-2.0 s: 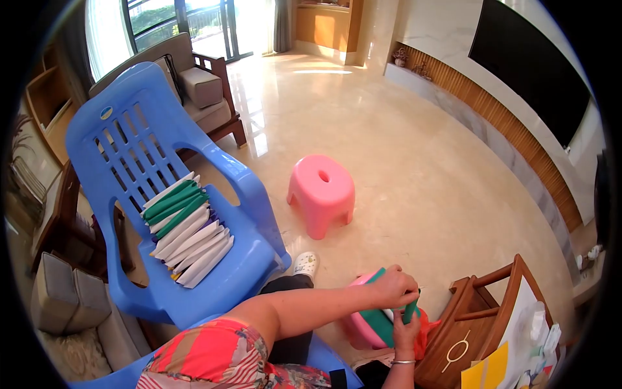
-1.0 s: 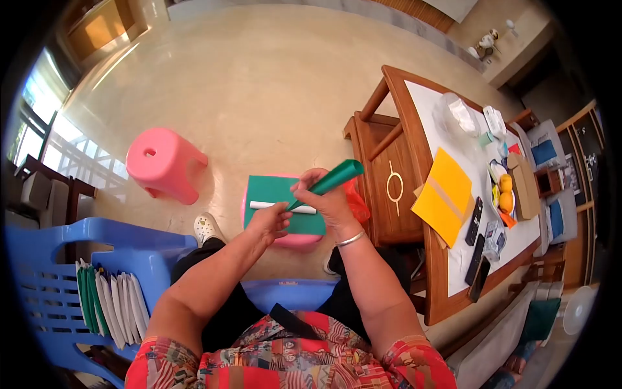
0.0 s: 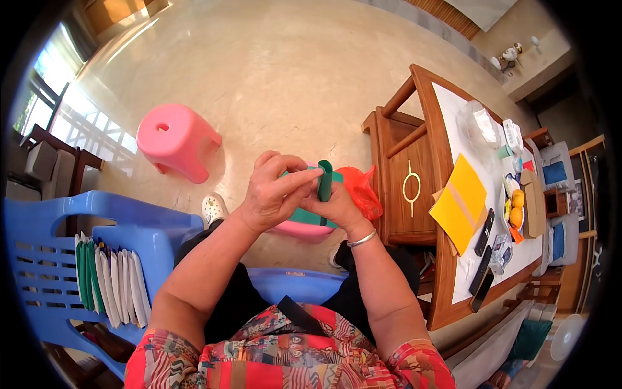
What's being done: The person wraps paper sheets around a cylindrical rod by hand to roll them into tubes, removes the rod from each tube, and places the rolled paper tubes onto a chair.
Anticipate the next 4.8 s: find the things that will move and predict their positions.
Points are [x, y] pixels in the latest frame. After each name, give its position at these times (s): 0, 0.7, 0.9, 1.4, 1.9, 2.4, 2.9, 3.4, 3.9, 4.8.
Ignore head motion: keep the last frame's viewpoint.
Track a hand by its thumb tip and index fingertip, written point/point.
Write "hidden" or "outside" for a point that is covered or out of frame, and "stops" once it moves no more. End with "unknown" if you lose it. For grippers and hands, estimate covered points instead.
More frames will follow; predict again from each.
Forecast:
green paper tube: [325, 188] [319, 193] [326, 190] [319, 192] [314, 197] [295, 135] [303, 145] [305, 143] [309, 147] [308, 161]
left hand: [307, 185]/[317, 171] [305, 185]/[307, 173] [305, 184]/[310, 171] [304, 186]/[307, 178] [300, 186]/[296, 183] [241, 127]/[241, 132] [250, 134]/[250, 138] [251, 134]/[254, 134] [259, 145]/[257, 141] [254, 153]/[260, 148]
right hand: [297, 201]/[303, 197] [297, 205]/[301, 198] [300, 201]/[305, 196] [297, 209]/[300, 202] [297, 211]/[300, 201] [367, 155]/[365, 153] [349, 161]/[354, 155] [355, 161]/[355, 158] [358, 161]/[356, 160] [355, 164]/[354, 166]

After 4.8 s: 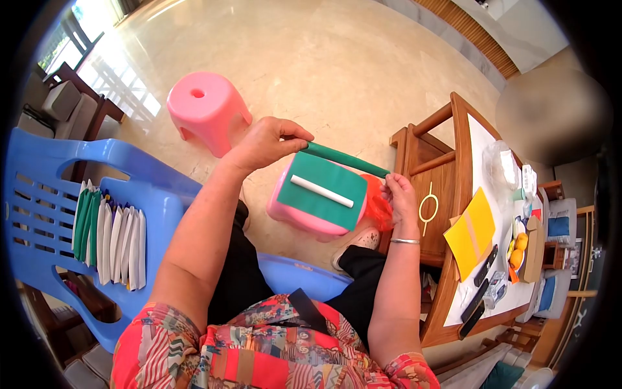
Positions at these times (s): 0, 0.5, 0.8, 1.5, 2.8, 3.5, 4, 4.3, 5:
green paper tube: [347, 160] [350, 135] [318, 142] [81, 207] [94, 232] [94, 232] hidden hidden hidden
white cylindrical rod: [323, 192] [323, 192] [323, 192] [306, 196] [327, 196] [320, 160] [330, 149] [331, 143] [328, 144]
left hand: [302, 141]/[308, 137] [311, 137]/[309, 116] [346, 161]/[340, 143] [89, 216]/[85, 210] [306, 194]/[314, 181] [300, 170]/[298, 164] [306, 159]/[306, 152] [304, 155]/[305, 146] [302, 156]/[303, 145]
right hand: [388, 174]/[386, 175] [382, 173]/[380, 175] [345, 183]/[343, 184] [324, 206]/[325, 204] [332, 218]/[338, 210] [316, 227]/[320, 222] [416, 238]/[417, 240] [473, 295]/[478, 299] [471, 296]/[473, 300]

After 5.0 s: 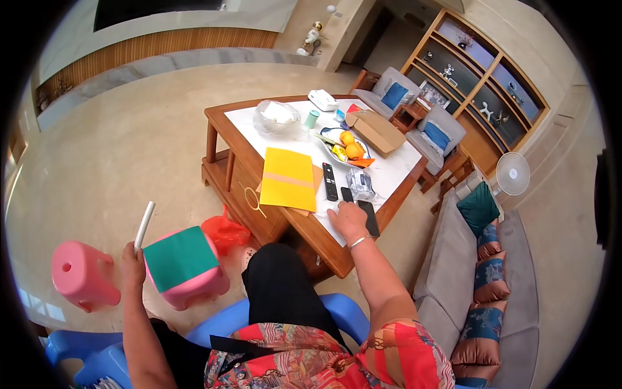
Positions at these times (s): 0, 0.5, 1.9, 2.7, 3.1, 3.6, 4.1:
white cylindrical rod: [143, 228] [144, 228] [150, 230] [175, 262] [182, 271] stops
left hand: [138, 249]/[134, 242] [139, 250]/[136, 244] [143, 250]/[140, 244] [166, 273]/[165, 270] [170, 282]/[169, 276] stops
right hand: [332, 210]/[340, 210] [208, 247]/[214, 249] [200, 281]/[200, 281] [200, 272]/[200, 272] [200, 269]/[201, 272] [197, 269]/[198, 270] [195, 268]/[195, 265]

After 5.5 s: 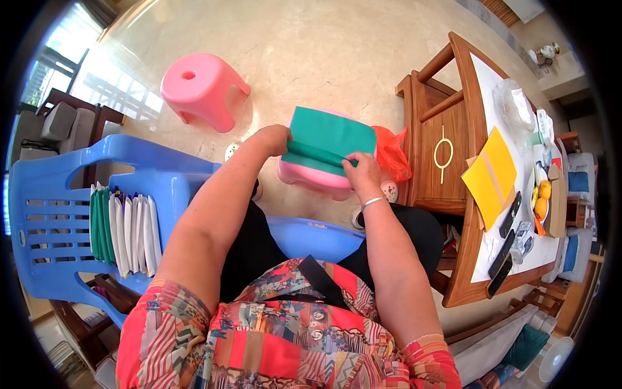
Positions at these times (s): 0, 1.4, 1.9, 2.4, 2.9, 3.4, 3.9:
left hand: [281, 151]/[288, 141] [300, 151]/[303, 148] [298, 152]/[301, 148] [298, 147]/[301, 148] [297, 152]/[301, 151] [301, 159]/[306, 152] [301, 156]/[304, 156]
right hand: [347, 162]/[351, 159] [359, 164]/[358, 160] [368, 168]/[371, 156] [376, 159]/[378, 156] [334, 168]/[335, 159] [335, 174]/[338, 165] [336, 175]/[339, 166]

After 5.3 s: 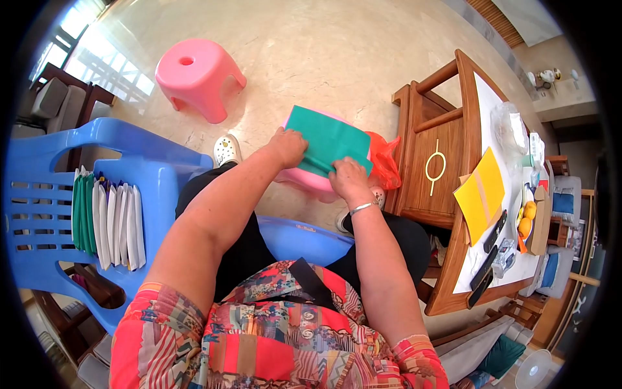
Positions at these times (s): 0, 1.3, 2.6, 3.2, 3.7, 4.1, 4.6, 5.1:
white cylindrical rod: hidden [290, 108] [311, 105] [309, 122] [312, 109] [321, 144] [326, 146] [340, 139]
green paper sheet: [328, 142] [325, 154] [335, 151] [376, 149] [432, 150] [401, 140] [361, 138] [353, 138]
left hand: [299, 156]/[301, 150] [310, 125]/[307, 120] [327, 114]/[314, 119] [330, 110]/[333, 128] [297, 94]/[298, 103] [296, 128]/[297, 136] [299, 126]/[296, 124] [344, 117]/[334, 111]
right hand: [334, 173]/[336, 166] [336, 156]/[337, 151] [322, 151]/[329, 143] [366, 142]/[368, 137] [421, 142]/[422, 139] [388, 143]/[396, 139] [352, 139]/[362, 135] [351, 145]/[359, 135]

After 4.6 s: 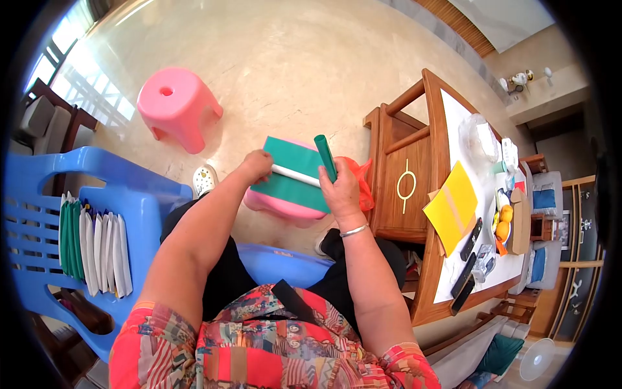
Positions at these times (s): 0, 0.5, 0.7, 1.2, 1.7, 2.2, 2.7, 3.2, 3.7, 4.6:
green paper sheet: [329, 166] [322, 167] [323, 168] [319, 172] [313, 186] [325, 176] [327, 170] [321, 173] [311, 159] [341, 172]
left hand: [272, 157]/[270, 155] [312, 149]/[302, 143] [313, 155]/[304, 148] [306, 153]/[302, 150] [302, 163]/[298, 159] [308, 150]/[309, 140] [317, 162]/[325, 146] [313, 166]/[313, 155] [291, 136]/[290, 135] [307, 180]/[305, 186]

